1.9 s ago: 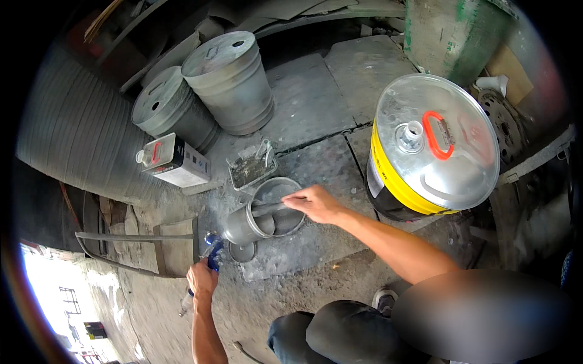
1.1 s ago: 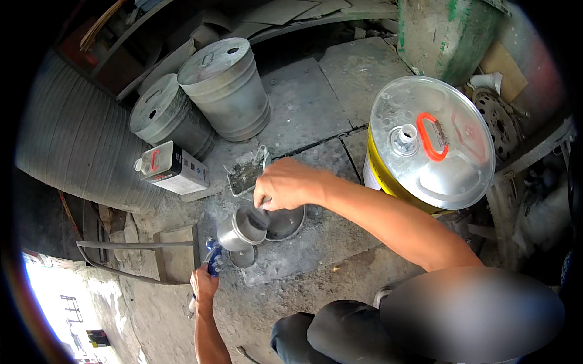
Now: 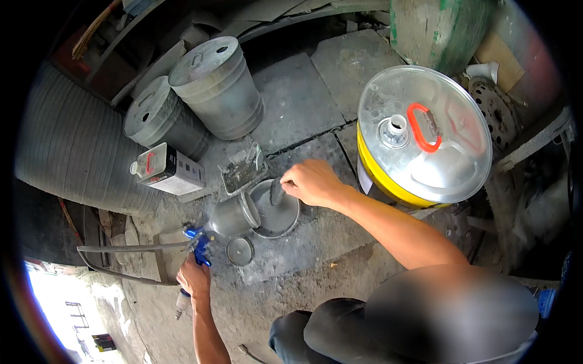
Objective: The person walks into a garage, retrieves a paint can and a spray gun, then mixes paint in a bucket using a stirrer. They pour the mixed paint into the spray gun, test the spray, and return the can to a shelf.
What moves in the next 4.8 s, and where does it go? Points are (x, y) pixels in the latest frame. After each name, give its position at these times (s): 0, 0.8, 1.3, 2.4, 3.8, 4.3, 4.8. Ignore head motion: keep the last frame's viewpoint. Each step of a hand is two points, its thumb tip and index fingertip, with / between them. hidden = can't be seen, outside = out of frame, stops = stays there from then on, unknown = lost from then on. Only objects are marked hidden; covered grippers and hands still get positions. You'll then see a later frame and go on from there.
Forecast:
blue spray gun with metal cup: (200, 239) (207, 250) (220, 247) (225, 251) (261, 292) (284, 312) (279, 337)
paint brush: (278, 189) (285, 214) (267, 216) (268, 222) (288, 204) (283, 197) (299, 197)
left hand: (201, 266)/(195, 262) (207, 276)/(202, 271) (222, 266)/(216, 267) (230, 267)/(220, 272) (271, 301)/(269, 313) (291, 314)/(288, 309) (285, 337)/(283, 337)
right hand: (289, 187)/(293, 188) (292, 216)/(298, 211) (263, 205)/(264, 212) (268, 210)/(273, 206) (289, 201)/(293, 195) (286, 192)/(292, 189) (306, 185)/(315, 182)

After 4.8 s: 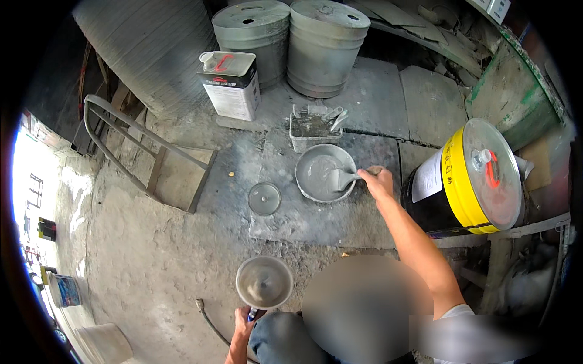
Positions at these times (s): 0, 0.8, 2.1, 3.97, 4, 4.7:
blue spray gun with metal cup: (255, 308) (239, 311) (194, 271) (245, 310) (248, 309) (277, 308)
paint brush: (351, 177) (343, 178) outside (333, 170) stops
round metal bowl: (325, 173) (322, 173) outside (320, 179) stops
left hand: (264, 310)/(259, 310) (250, 315)/(247, 318) (216, 296)/(218, 300) (257, 310)/(252, 316) (260, 309)/(255, 315) (282, 317)/(275, 322)
right hand: (359, 170)/(366, 171) (349, 175)/(348, 178) outside (354, 173)/(362, 163) (356, 176)/(359, 161) (495, 137)/(491, 140)

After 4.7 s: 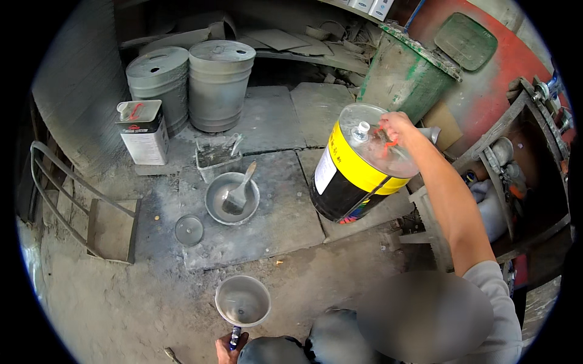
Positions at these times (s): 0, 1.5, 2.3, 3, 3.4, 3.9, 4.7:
blue spray gun with metal cup: (237, 329) (245, 322) (250, 331) (248, 331) (249, 332) (252, 320) (232, 341)
yellow and black drum with red handle: (363, 166) (320, 218) (313, 233) (311, 232) (310, 233) (317, 212) (355, 157)
left hand: (246, 337)/(242, 344) (256, 340)/(247, 346) (261, 348)/(251, 354) (259, 348)/(250, 353) (259, 348)/(251, 353) (260, 337)/(253, 343) (242, 347)/(239, 351)
right hand: (382, 115)/(380, 119) (290, 267)/(297, 284) (271, 285)/(277, 295) (268, 288)/(273, 296) (267, 288)/(273, 298) (294, 247)/(302, 265) (382, 111)/(381, 121)

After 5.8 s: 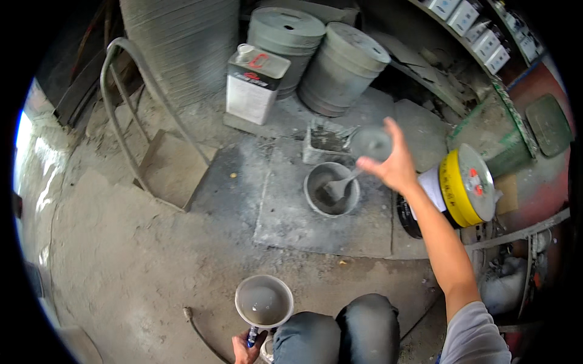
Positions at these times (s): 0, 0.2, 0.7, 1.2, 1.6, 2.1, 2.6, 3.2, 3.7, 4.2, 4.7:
blue spray gun with metal cup: (254, 329) (267, 311) (297, 283) (303, 292) (301, 275) (315, 248) (361, 210) (397, 211) (397, 213) (389, 217) (433, 160)
round grey cup lid: (371, 146) (371, 174) (364, 259) (371, 285) (368, 258) (369, 205) (398, 140) (407, 158) (410, 159) (401, 163) (495, 138)
air hose with metal coupler: (200, 335) (200, 335) (200, 335) (200, 335) (200, 335) (200, 335) (200, 335) (200, 335) (211, 326) (281, 330) (338, 304)
left hand: (264, 334)/(258, 342) (274, 321)/(264, 327) (298, 302)/(284, 305) (299, 310)/(289, 307) (292, 294)/(286, 293) (319, 270)/(309, 262) (366, 269)/(360, 237) (189, 314)/(176, 308) (212, 308)/(210, 304) (295, 308)/(286, 305) (346, 298)/(335, 292)
right hand: (362, 162)/(390, 122) (408, 205)/(418, 167) (361, 286)/(354, 225) (371, 298)/(351, 286) (353, 283)/(362, 235) (363, 230)/(363, 217) (358, 229)/(356, 226) (392, 219)/(398, 220) (390, 223)/(397, 225) (385, 228)/(390, 230) (420, 168)/(427, 179)

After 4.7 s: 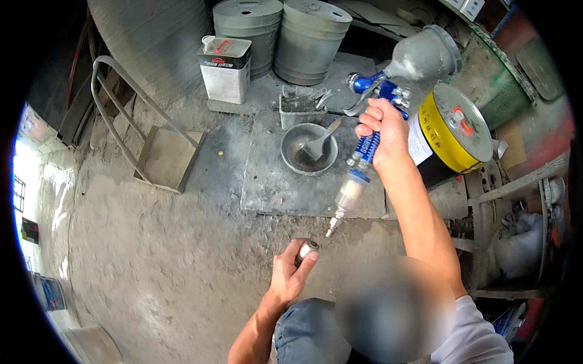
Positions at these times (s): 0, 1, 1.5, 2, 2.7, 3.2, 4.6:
blue spray gun with metal cup: (381, 89) (402, 132) (418, 145) (417, 140) (411, 137) (414, 138) (414, 145)
round grey cup lid: (444, 49) (472, 80) (477, 96) (477, 94) (469, 97) (479, 96) (484, 97)
air hose with metal coupler: (304, 255) (336, 264) (343, 277) hidden hidden hidden (344, 253)
left hand: (318, 251)/(310, 248) (356, 268)/(342, 268) (388, 222)/(369, 211) (423, 172)/(409, 172) (415, 163)/(409, 159) (421, 175)/(416, 167) (355, 259)/(352, 239)
right hand: (369, 101)/(381, 111) (387, 145)/(384, 141) (401, 155)/(401, 158) (384, 164)/(388, 153) (377, 164)/(380, 153) (380, 165)/(384, 155) (399, 156)/(400, 158)

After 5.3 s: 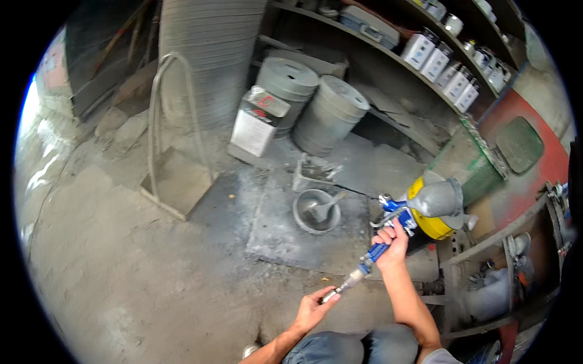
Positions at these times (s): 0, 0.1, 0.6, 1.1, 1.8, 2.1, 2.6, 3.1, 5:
blue spray gun with metal cup: (399, 212) (397, 214) (361, 201) (361, 228) (353, 252) (316, 280) (316, 284) (312, 279) (390, 192)
round grey cup lid: (455, 202) (457, 203) (392, 146) (362, 178) (355, 202) (286, 245) (281, 274) (281, 260) (210, 269)
air hose with metal coupler: (327, 298) (326, 300) (277, 306) (186, 351) (215, 350) stops
left hand: (338, 298)/(335, 289) (339, 296)/(337, 291) (287, 297)/(285, 295) (181, 325)/(170, 318) (228, 259)/(220, 244) (311, 261)/(307, 232) (310, 288)/(314, 257) (287, 282)/(283, 238) (218, 288)/(204, 251)
right hand: (395, 219)/(395, 230) (391, 220)/(394, 231) (361, 211)/(365, 219) (356, 238)/(361, 240) (352, 264)/(356, 266) (331, 292)/(321, 277) (322, 301)/(308, 284) (324, 294)/(317, 275) (406, 216)/(394, 204)

